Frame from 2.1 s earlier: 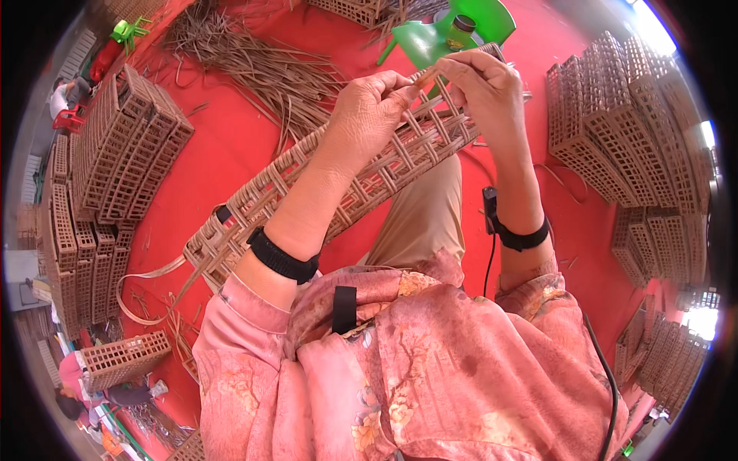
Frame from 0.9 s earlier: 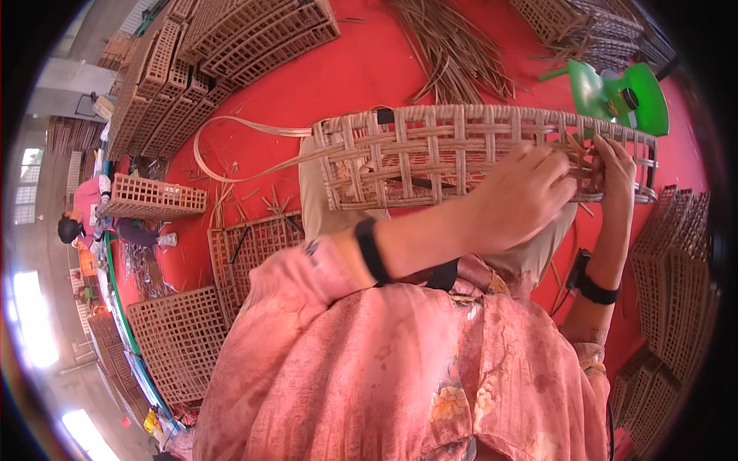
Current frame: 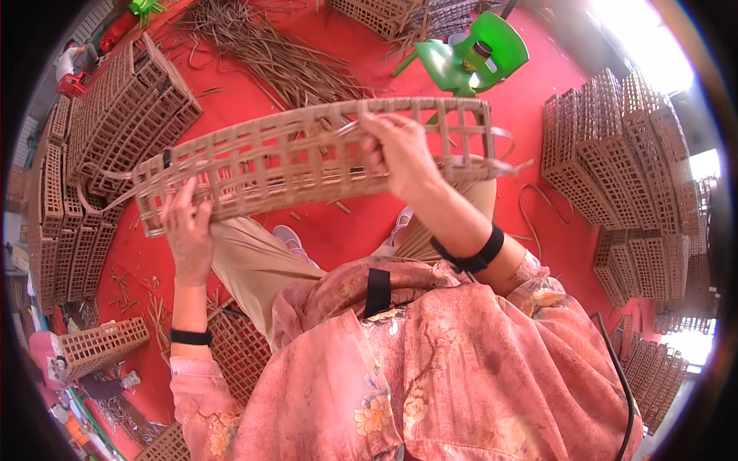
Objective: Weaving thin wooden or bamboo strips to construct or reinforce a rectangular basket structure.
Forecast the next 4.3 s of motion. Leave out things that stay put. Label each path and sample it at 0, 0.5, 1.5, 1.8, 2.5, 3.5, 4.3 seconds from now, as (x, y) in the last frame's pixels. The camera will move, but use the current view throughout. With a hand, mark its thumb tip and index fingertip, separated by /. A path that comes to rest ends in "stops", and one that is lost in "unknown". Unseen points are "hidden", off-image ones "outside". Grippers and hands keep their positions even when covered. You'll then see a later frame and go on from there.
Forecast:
rectangular woven lattice basket: (317, 156) (283, 194) (297, 177) (295, 176) (308, 176) (263, 182) (301, 175)
long brown weaving strip: (344, 130) (292, 177) (316, 149) (330, 151) (380, 144) (423, 150) (508, 159)
left hand: (202, 213)/(210, 200) (174, 236)/(173, 230) (306, 156)/(298, 165) (320, 154)/(310, 159) (379, 143)/(373, 135) (424, 154)/(419, 148) (153, 202)/(144, 200)
right hand: (364, 115)/(362, 127) (312, 167)/(318, 175) (375, 158)/(369, 160) (364, 159)/(373, 174) (428, 146)/(430, 158) (435, 149)/(436, 156) (577, 179)/(572, 181)

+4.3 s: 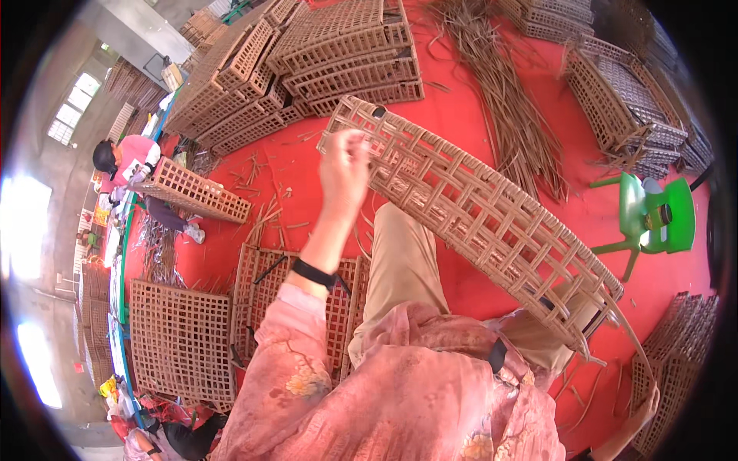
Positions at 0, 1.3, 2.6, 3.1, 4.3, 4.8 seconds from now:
rectangular woven lattice basket: (479, 217) (494, 194) (506, 212) (504, 214) (507, 220) (514, 221)
long brown weaving strip: (628, 328) (664, 280) (664, 273) (660, 279) (656, 285) (655, 284)
left hand: (372, 146)/(364, 137) (365, 115)/(369, 98) (409, 142)/(418, 126) (433, 149)/(443, 139) (473, 172)/(490, 162) (477, 169)/(495, 159)
right hand: (654, 381)/(650, 380) (659, 263)/(652, 255) (661, 262)/(653, 258) (657, 267)/(650, 263) (654, 274)/(647, 267) (653, 274)/(646, 267)

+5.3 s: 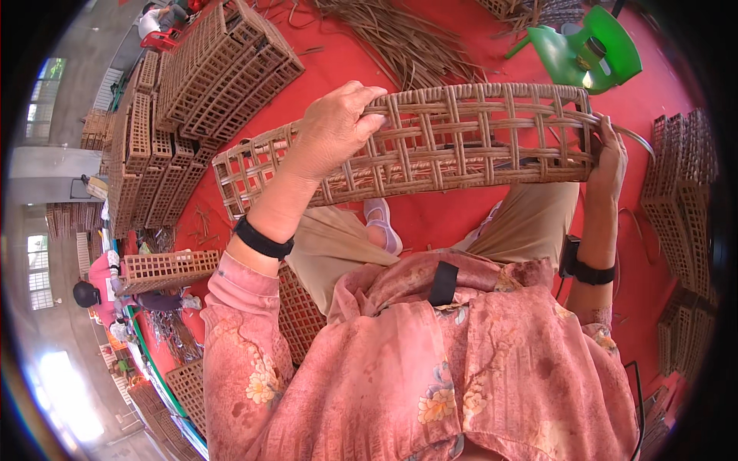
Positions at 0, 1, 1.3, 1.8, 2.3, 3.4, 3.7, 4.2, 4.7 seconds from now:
rectangular woven lattice basket: (409, 144) (424, 165) (432, 164) (433, 163) (445, 164) (447, 171) (454, 166) (406, 159) (338, 157)
long brown weaving strip: (613, 127) (617, 161) (627, 140) (619, 139) (621, 144) (609, 137) (621, 152) (599, 129) hidden
left hand: (378, 121)/(378, 92) (418, 131)/(432, 111) (451, 134)/(461, 114) (459, 132)/(467, 114) (471, 125)/(480, 109) (528, 129)/(545, 106) (526, 131)/(544, 116) (528, 100)/(526, 87) (213, 186)/(229, 169)
right hand: (605, 117)/(593, 111) (604, 151)/(593, 145) (609, 121)/(602, 112) (602, 124)/(590, 118) (601, 128)/(590, 122) (598, 126)/(586, 118) (600, 131)/(588, 123) (607, 134)/(587, 122) (528, 92)/(517, 76)

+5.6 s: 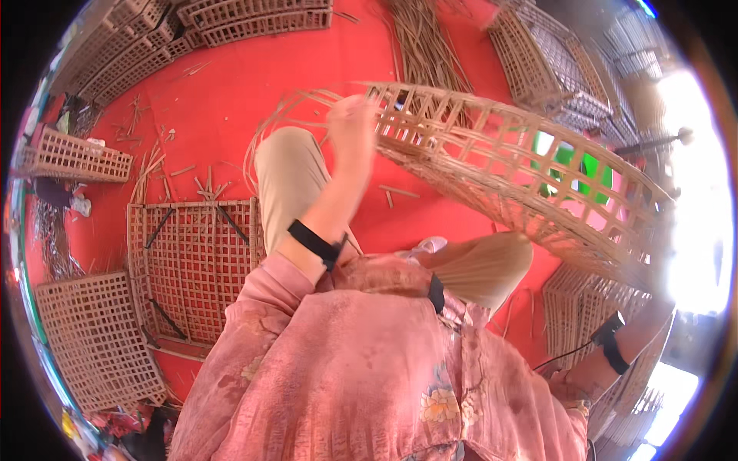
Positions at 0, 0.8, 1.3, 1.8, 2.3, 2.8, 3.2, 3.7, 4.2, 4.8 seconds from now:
rectangular woven lattice basket: (519, 179) (462, 93) (379, 81) (379, 112) (392, 124) (390, 134) stops
bunch of brown weaving strips: (283, 109) hidden hidden (506, 193) (502, 212) (478, 220) (482, 215) (481, 217) (514, 240) (405, 131)
right hand: (673, 220)/(666, 204) (628, 221)/(619, 211) (506, 159)/(486, 157) (534, 204)/(520, 180) (528, 233)/(536, 220) (574, 277)/(567, 264) (553, 269)/(551, 266) (567, 156)/(556, 162) (492, 283)/(482, 284) (604, 227)/(580, 210)

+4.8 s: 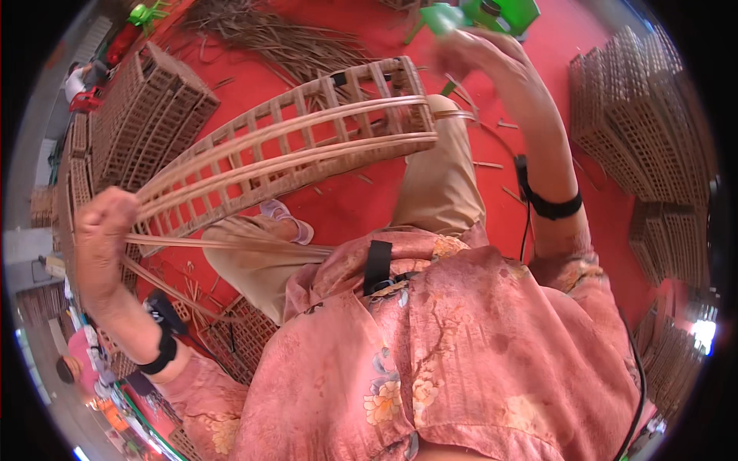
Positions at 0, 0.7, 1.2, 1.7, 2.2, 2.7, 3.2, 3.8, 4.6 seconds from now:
bunch of brown weaving strips: (265, 152) (169, 57) (360, 164) (416, 191) (405, 179) (406, 198) (422, 192) (425, 123) (410, 122)
left hand: (129, 200)/(125, 225) (56, 274)/(59, 236) (472, 179)/(453, 167) (399, 192)/(376, 193) (363, 139)/(367, 149) (389, 142)/(392, 163) (414, 176)/(391, 180) (376, 130)/(376, 89) (348, 133)/(352, 124)

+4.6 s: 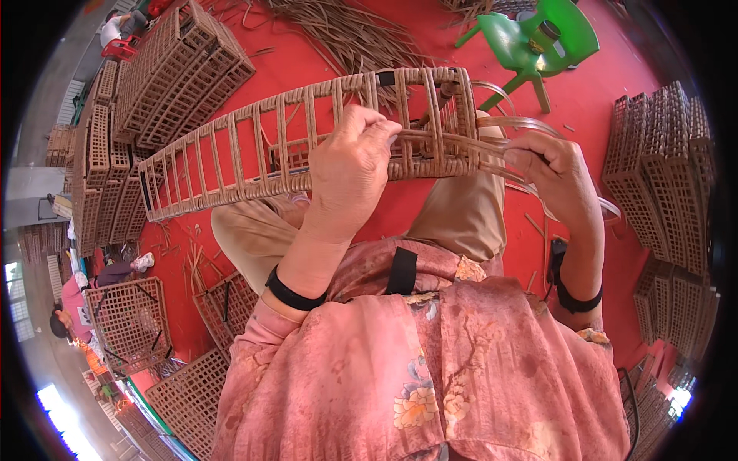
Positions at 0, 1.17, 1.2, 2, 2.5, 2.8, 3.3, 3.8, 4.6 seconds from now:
bunch of brown weaving strips: (455, 141) (401, 138) (399, 138) (363, 137) (325, 141) (324, 141) (309, 144) (302, 145) (293, 147)
left hand: (386, 138)/(393, 130) (303, 141)/(300, 116) (304, 143)/(302, 120) (257, 153)/(256, 132) (236, 153)/(235, 144) (232, 160)/(226, 145) (206, 166)/(206, 154) (194, 173)/(190, 156) (186, 178)/(188, 171)
right hand: (512, 154)/(511, 152) (492, 146)/(494, 143) (493, 146)/(495, 144) (502, 146)/(502, 140) (536, 148)/(534, 145) (523, 143)/(520, 139) (535, 148)/(533, 146) (520, 137)/(516, 138) (551, 145)/(548, 148)

